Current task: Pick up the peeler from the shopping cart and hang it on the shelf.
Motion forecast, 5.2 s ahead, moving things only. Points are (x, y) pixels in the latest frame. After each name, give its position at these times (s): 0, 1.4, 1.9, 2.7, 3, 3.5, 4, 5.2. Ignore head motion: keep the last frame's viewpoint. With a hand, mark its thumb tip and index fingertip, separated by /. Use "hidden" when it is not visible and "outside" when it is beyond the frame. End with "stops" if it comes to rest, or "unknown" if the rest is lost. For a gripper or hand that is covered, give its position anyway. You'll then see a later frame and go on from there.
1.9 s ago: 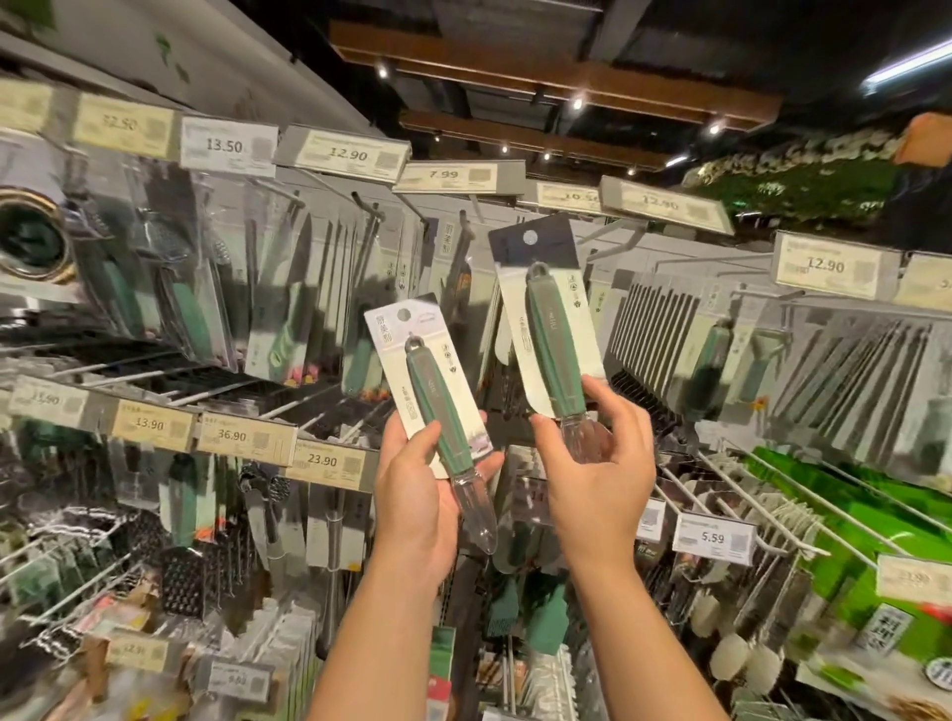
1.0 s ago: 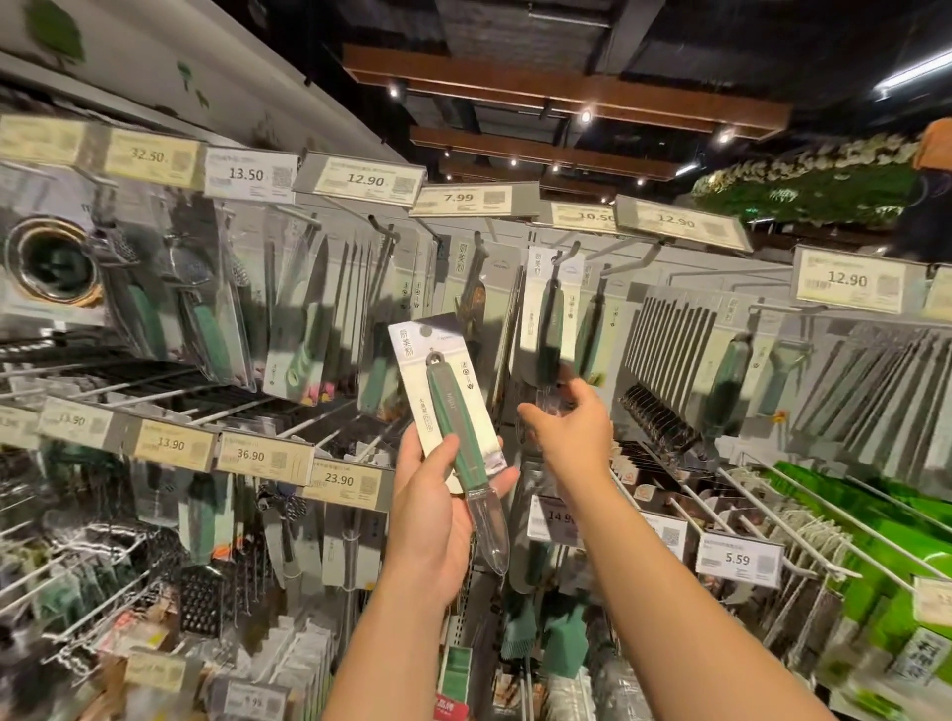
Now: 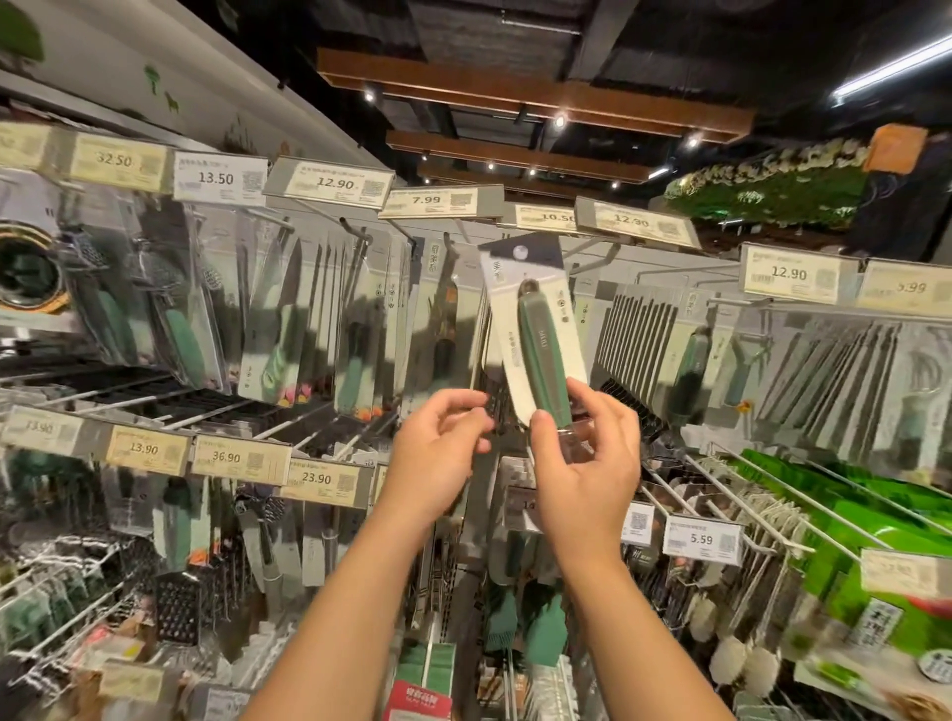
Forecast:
left hand: (478, 407)/(488, 395) (433, 460)/(400, 404) outside unknown
right hand: (543, 414)/(565, 381) (512, 402)/(528, 387) outside unknown

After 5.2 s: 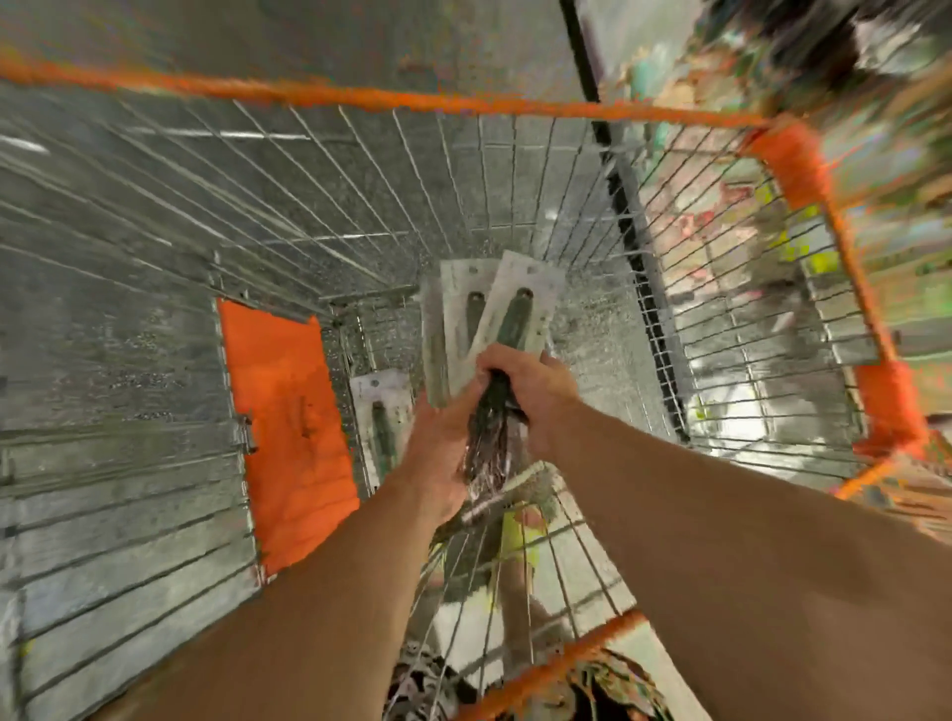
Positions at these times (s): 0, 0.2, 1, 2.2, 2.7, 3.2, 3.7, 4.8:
green peeler on card: (509, 339) (573, 300) hidden hidden hidden hidden hidden hidden
green peeler on card: (469, 327) (520, 286) hidden hidden hidden hidden hidden hidden
left hand: (499, 370)/(498, 381) (559, 358)/(552, 353) unknown
right hand: (473, 357)/(491, 357) (523, 335)/(541, 329) unknown

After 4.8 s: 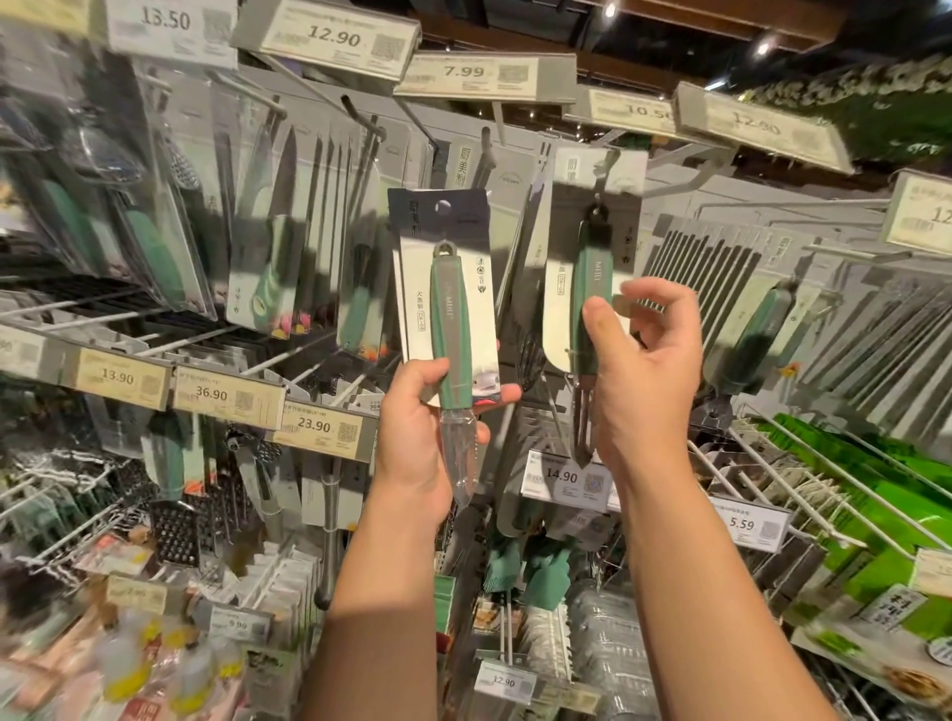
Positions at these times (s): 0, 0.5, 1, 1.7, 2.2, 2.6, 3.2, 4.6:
green peeler on card: (592, 294) (571, 267) (564, 253) hidden hidden hidden hidden hidden
green peeler on card: (451, 330) (460, 317) (507, 312) (602, 289) (573, 265) (569, 250) hidden hidden
green peeler on card: hidden hidden (443, 285) (454, 299) (472, 300) (505, 295) (577, 274) (568, 266)
left hand: (442, 361)/(469, 344) (455, 350)/(479, 333) (511, 353)/(489, 304) (471, 347)/(463, 317) (482, 348)/(468, 317) (515, 355)/(503, 320) (514, 360)/(517, 354) (486, 357)/(477, 348)
right hand: (589, 301)/(625, 285) (565, 286)/(583, 289) (492, 329)/(525, 315) (593, 303)/(629, 275) (571, 278)/(589, 279) (552, 304)/(564, 303) (576, 303)/(613, 281) (565, 280)/(595, 274)

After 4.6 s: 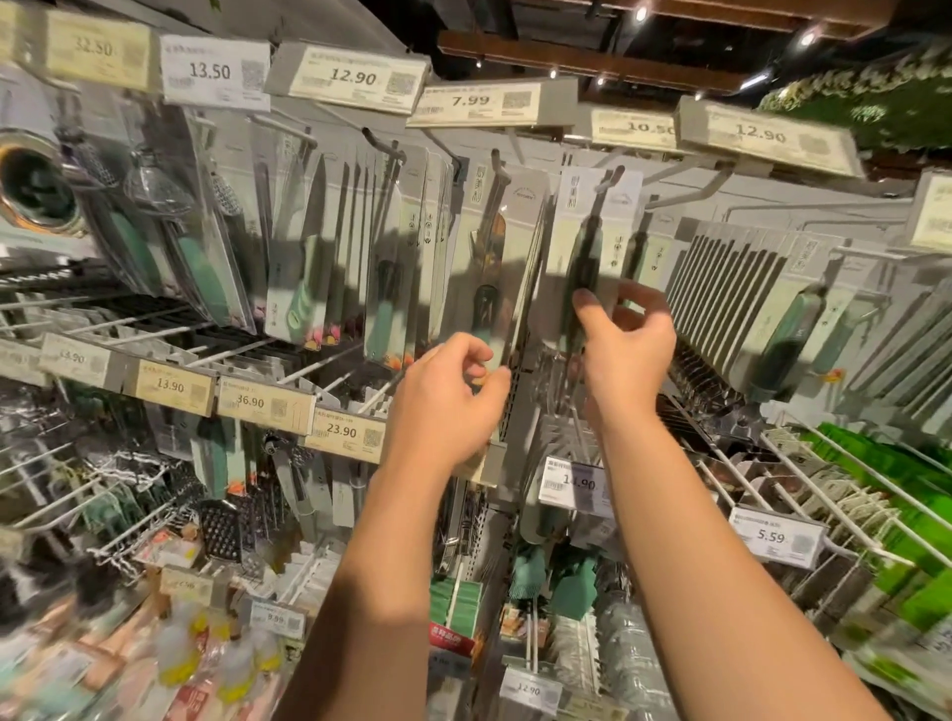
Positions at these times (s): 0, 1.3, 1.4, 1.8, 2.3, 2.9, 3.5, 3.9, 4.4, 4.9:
right hand: (579, 289)/(610, 282) outside unknown

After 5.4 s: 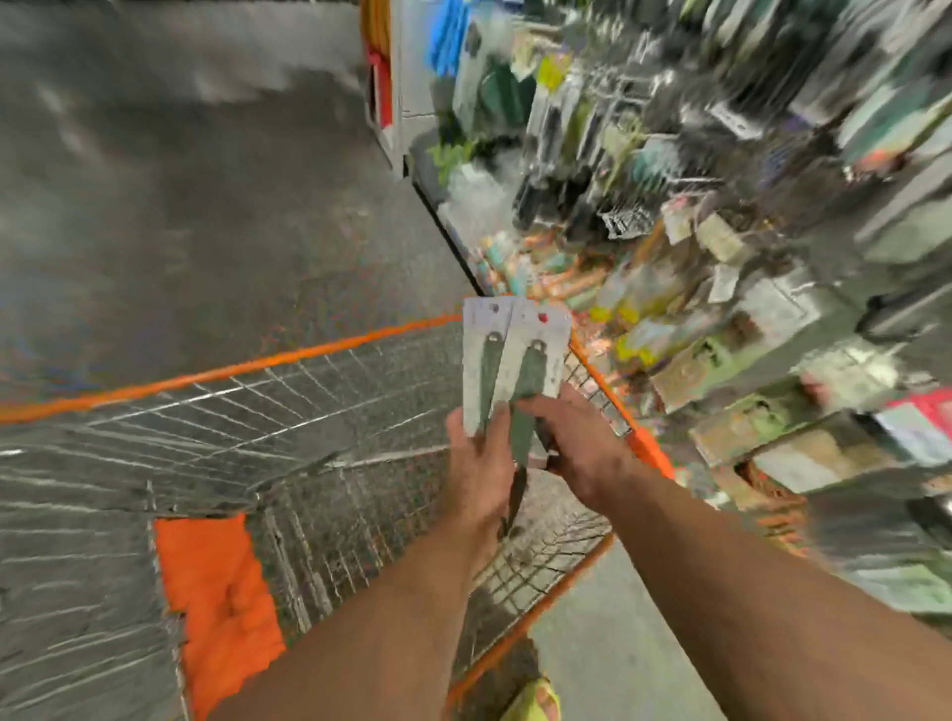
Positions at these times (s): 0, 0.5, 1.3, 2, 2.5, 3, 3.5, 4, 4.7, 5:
green peeler on card: (528, 389) outside hidden hidden hidden hidden hidden hidden hidden hidden
green peeler on card: (485, 379) outside outside outside outside outside outside outside outside outside
left hand: (503, 406)/(493, 405) outside/(912, 249) outside outside outside outside outside outside outside outside
right hand: (517, 410)/(511, 398) outside outside outside outside outside outside outside unknown

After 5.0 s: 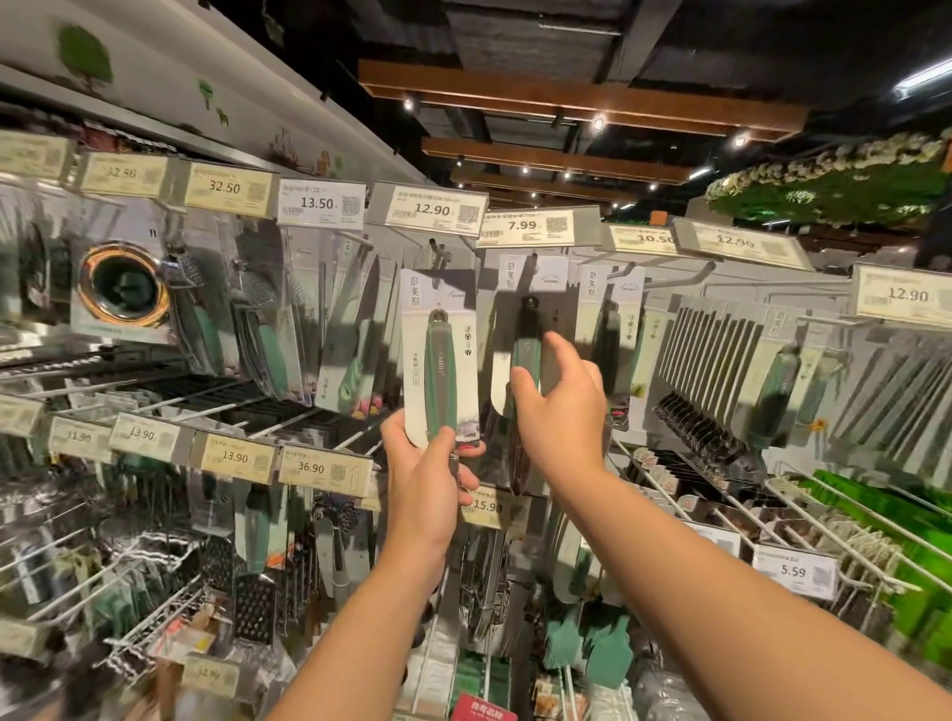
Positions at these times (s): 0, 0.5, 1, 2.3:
green peeler on card: (527, 357) (525, 348) (550, 317) hidden
green peeler on card: (440, 378) (454, 369) (500, 358) (517, 351)
left hand: (441, 427)/(437, 405) (459, 421)/(451, 398) (498, 420)/(502, 407) (481, 425)/(477, 417)
right hand: (524, 362)/(552, 324) (540, 373)/(557, 354) (499, 397)/(522, 365) (536, 381)/(543, 367)

